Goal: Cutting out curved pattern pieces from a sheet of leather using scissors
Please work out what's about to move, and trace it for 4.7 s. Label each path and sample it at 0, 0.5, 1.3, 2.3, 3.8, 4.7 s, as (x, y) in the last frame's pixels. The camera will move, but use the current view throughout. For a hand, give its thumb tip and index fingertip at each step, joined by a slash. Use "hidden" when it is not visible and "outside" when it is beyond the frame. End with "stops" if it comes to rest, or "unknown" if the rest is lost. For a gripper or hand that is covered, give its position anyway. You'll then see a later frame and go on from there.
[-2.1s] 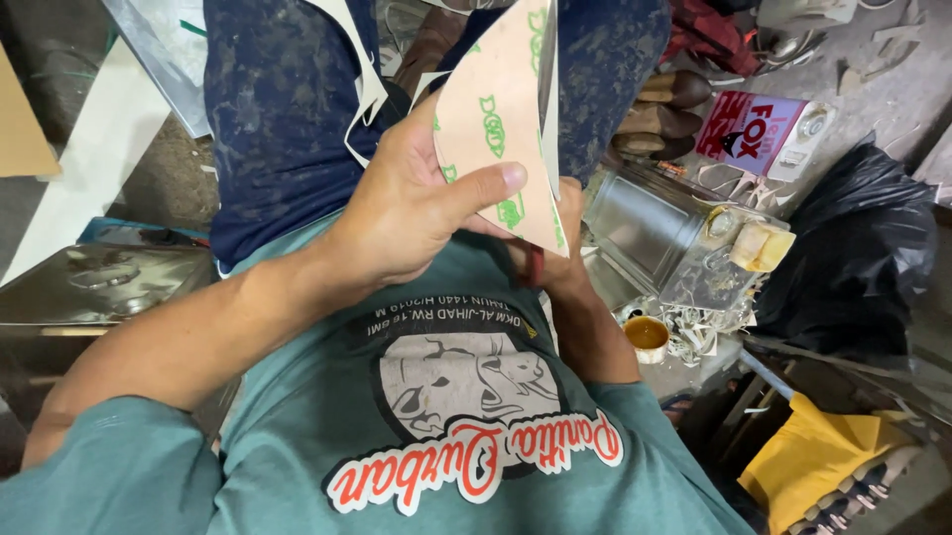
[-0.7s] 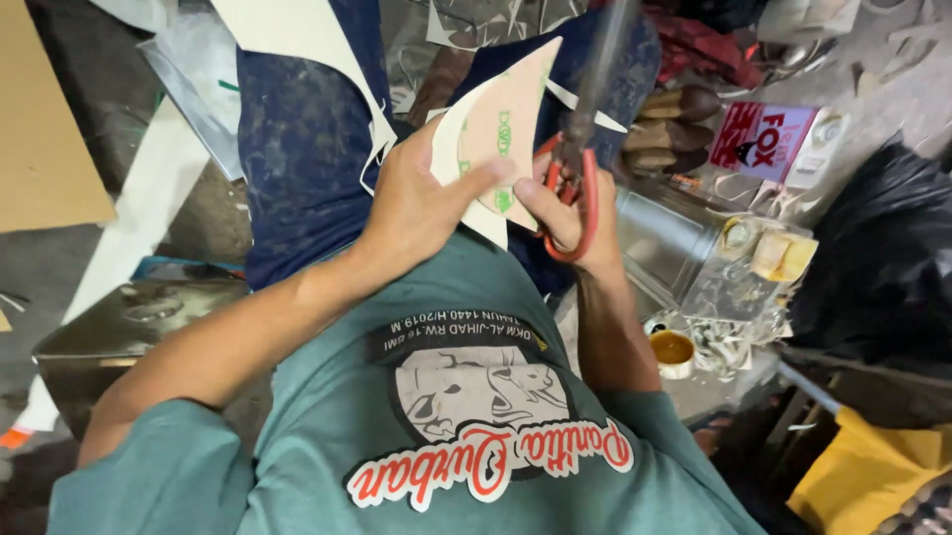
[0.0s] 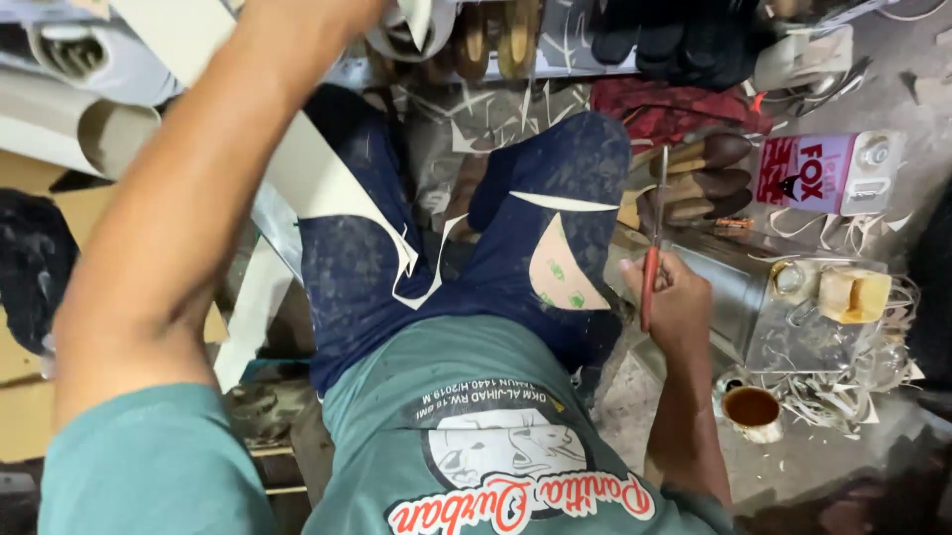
red-handled scissors: (654, 245) (664, 243) (340, 234) (475, 190) (568, 288) (464, 191)
pink curved pattern template: (562, 272) (562, 272) (562, 272) (562, 272) (573, 249) (417, 220)
long white leather strip: (290, 149) (279, 146) (256, 142) (381, 197) (412, 216) (378, 218)
right hand: (619, 268)/(633, 270) (631, 258)/(639, 260) (342, 231)/(360, 231) (445, 218)/(464, 228) (553, 303)/(581, 290) (433, 209)/(439, 211)

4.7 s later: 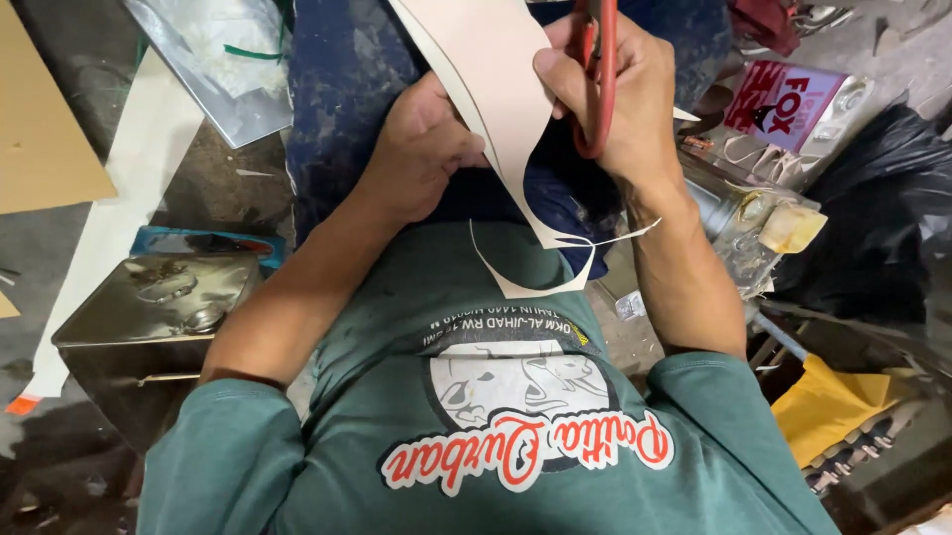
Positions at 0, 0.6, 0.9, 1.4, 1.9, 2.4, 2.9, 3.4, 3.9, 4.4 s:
red-handled scissors: (598, 37) (584, 24) (617, 27) (633, 54) (624, 53) (629, 63) (579, 40) (585, 47) (598, 51) (610, 52)
pink curved pattern template: (494, 67) (485, 68) (501, 70) (541, 68) (529, 78) (520, 78) (499, 91) (507, 99) (522, 94) (522, 88)
long white leather strip: (443, 52) (447, 29) (459, 29) outside (469, 1) (479, 3) (465, 13) (452, 6) outside (469, 4)
left hand: (480, 136)/(497, 75) (501, 101)/(510, 85) (509, 101)/(519, 83) (526, 100)/(523, 58) (525, 111)/(531, 76) (527, 112)/(533, 81) (513, 120)/(522, 89) (508, 130)/(514, 90) (514, 123)/(515, 81) (523, 123)/(531, 92)
right hand: (538, 56)/(546, 61) (527, 49)/(544, 51) (554, 41)/(586, 50) (574, 69)/(573, 79) (564, 81)/(573, 100) (570, 77)/(591, 66) (531, 81)/(569, 88) (535, 85)/(569, 90) (541, 94)/(557, 108) (548, 94)/(573, 116)

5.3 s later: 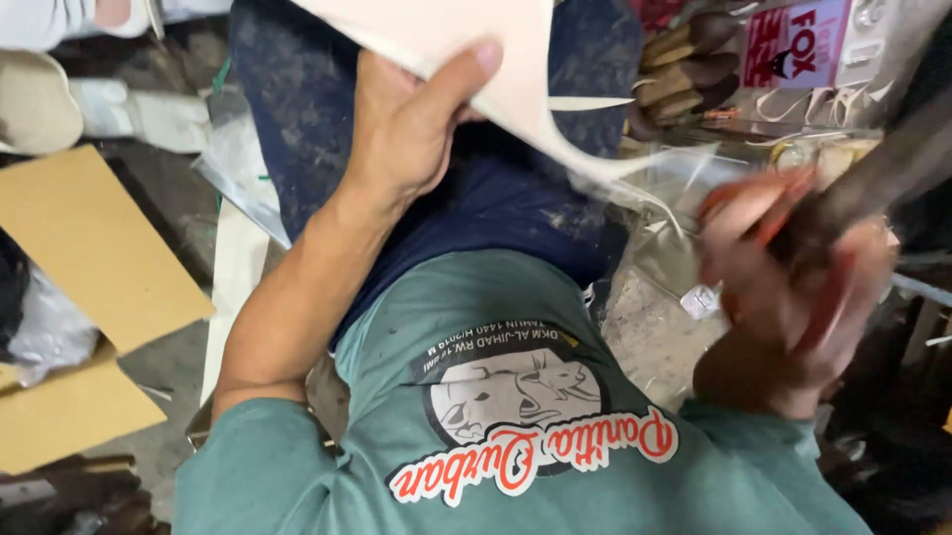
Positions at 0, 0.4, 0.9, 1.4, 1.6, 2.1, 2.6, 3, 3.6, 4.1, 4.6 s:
red-handled scissors: (818, 223) (630, 142) (623, 131) (615, 135) (605, 139) (592, 148) (550, 163) (522, 172) (500, 189) (488, 189) (462, 197)
pink curved pattern template: (454, 37) outside outside outside (534, 8) (503, 35) (462, 81) (431, 111) (410, 137) (381, 153) (367, 168)
long white leather strip: (372, 22) outside outside outside outside outside (337, 30) (316, 74) (325, 90) (318, 100) (315, 112)
left hand: (488, 50)/(479, 34) outside outside outside (569, 12)/outside (542, 59)/(536, 37) (492, 115)/(483, 86) (458, 141)/(448, 108) (434, 164)/(425, 122) (400, 185)/(404, 142) (388, 202)/(398, 167)
right hand: (729, 210)/(724, 213) (583, 195)/(585, 179) (580, 183)/(581, 170) (571, 179)/(582, 192) (566, 181)/(576, 193) (555, 185)/(571, 205) (524, 203)/(555, 218) (493, 217)/(511, 216) (483, 239)/(508, 246) (475, 250)/(489, 251) (452, 250)/(471, 258)

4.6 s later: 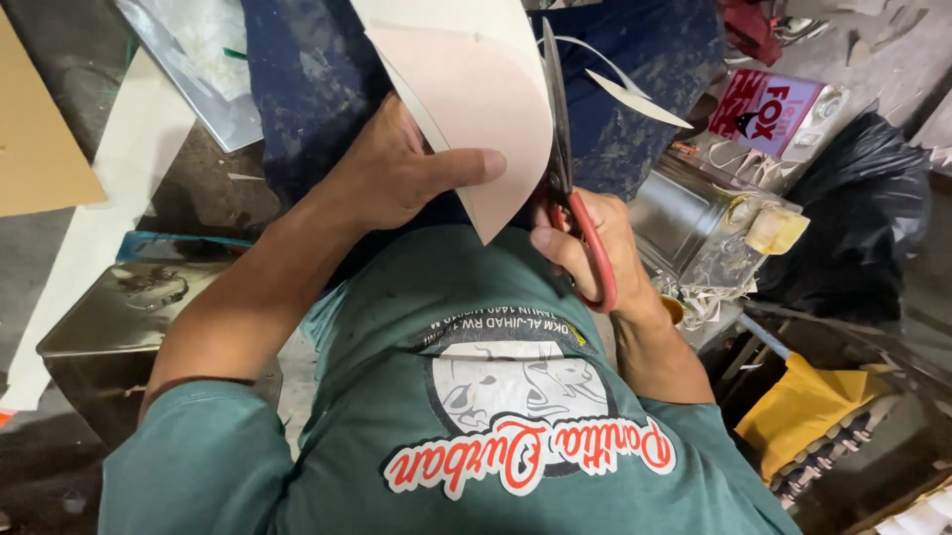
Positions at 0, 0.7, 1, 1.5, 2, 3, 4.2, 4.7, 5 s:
red-handled scissors: (561, 178) (529, 176) (521, 182) (501, 181) (488, 180) (462, 180) (447, 163) (429, 155) (418, 147)
pink curved pattern template: (479, 111) (450, 130) (440, 131) (416, 139) (403, 146) (379, 170) (368, 177) (365, 179) (378, 201)
long white leather strip: (443, 18) (375, 29) (353, 30) (308, 27) (284, 37) (250, 35) (231, 25) (225, 20) outside
left hand: (498, 162)/(507, 121) (465, 174)/(473, 124) (450, 178)/(461, 118) (427, 184)/(437, 131) (413, 197)/(414, 165) (387, 212)/(401, 175) (371, 228)/(392, 191) (370, 229)/(385, 206) (377, 240)/(392, 193)
right hand: (534, 232)/(545, 244) (509, 232)/(522, 229) (501, 235)/(530, 243) (481, 233)/(524, 240) (478, 235)/(519, 236) (460, 217)/(488, 239) (463, 212)/(500, 213) (447, 199)/(484, 197) (435, 190)/(471, 183)

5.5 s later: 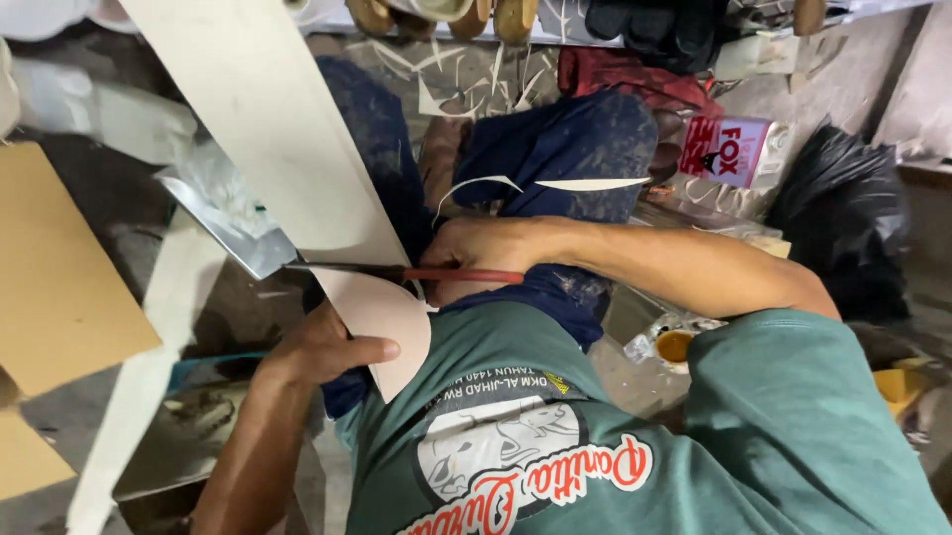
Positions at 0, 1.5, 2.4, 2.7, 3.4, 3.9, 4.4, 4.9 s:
red-handled scissors: (402, 272) (656, 265) (571, 337) (573, 339) (579, 350) (577, 347) (579, 349) (581, 338)
pink curved pattern template: (387, 324) (527, 305) (475, 252) (492, 267) (490, 273) (488, 274) (499, 283) (510, 286)
long white leather strip: (268, 119) (461, 348) stops
white curved leather piece: hidden (567, 306) (553, 286) (571, 308) (570, 306) (564, 299) (574, 300) (582, 302)
left hand: (394, 352)/(398, 309) (550, 362)/(541, 327) (527, 313)/(498, 274) (540, 318)/(523, 295) (539, 322)/(522, 297) (533, 315)/(519, 299) (544, 328)/(520, 296) (557, 344)/(534, 302)
right hand: (429, 299)/(458, 288) (601, 300)/(605, 299) (566, 392)/(551, 370) (569, 394)/(553, 367) (567, 391)/(579, 393) (563, 378)/(579, 386) (558, 376)/(577, 384) (559, 375)/(571, 372)

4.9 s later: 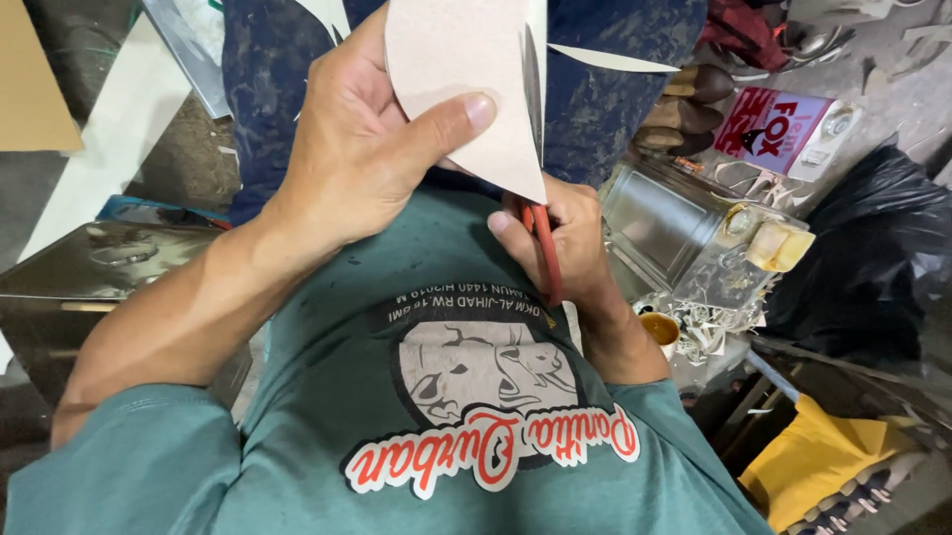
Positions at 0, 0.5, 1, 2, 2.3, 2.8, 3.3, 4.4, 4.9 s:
red-handled scissors: (537, 175) (550, 164) (557, 146) (570, 99) (643, 114) (709, 140) (720, 147) (575, 58) (590, 68)
pink curved pattern template: (464, 86) (483, 99) (499, 109) (518, 130) (564, 91) (602, 157) stops
long white leather strip: (324, 12) (324, 12) (324, 12) (324, 12) (324, 12) (324, 12) hidden outside outside
white curved leather piece: (537, 52) (552, 71) (563, 78) (502, 76) (483, 76) hidden hidden hidden hidden
left hand: (488, 109)/(472, 44) (499, 135)/(488, 69) (511, 149)/(500, 91) (533, 166)/(537, 128) (484, 83)/(497, 89) unknown
right hand: (497, 214)/(516, 225) (499, 210)/(530, 229) (496, 202)/(517, 211) (560, 147)/(554, 135) (570, 150)/(588, 134) (659, 158)/(662, 167) (674, 155)/(685, 162) (489, 97)/(510, 102) (507, 101)/(527, 95)

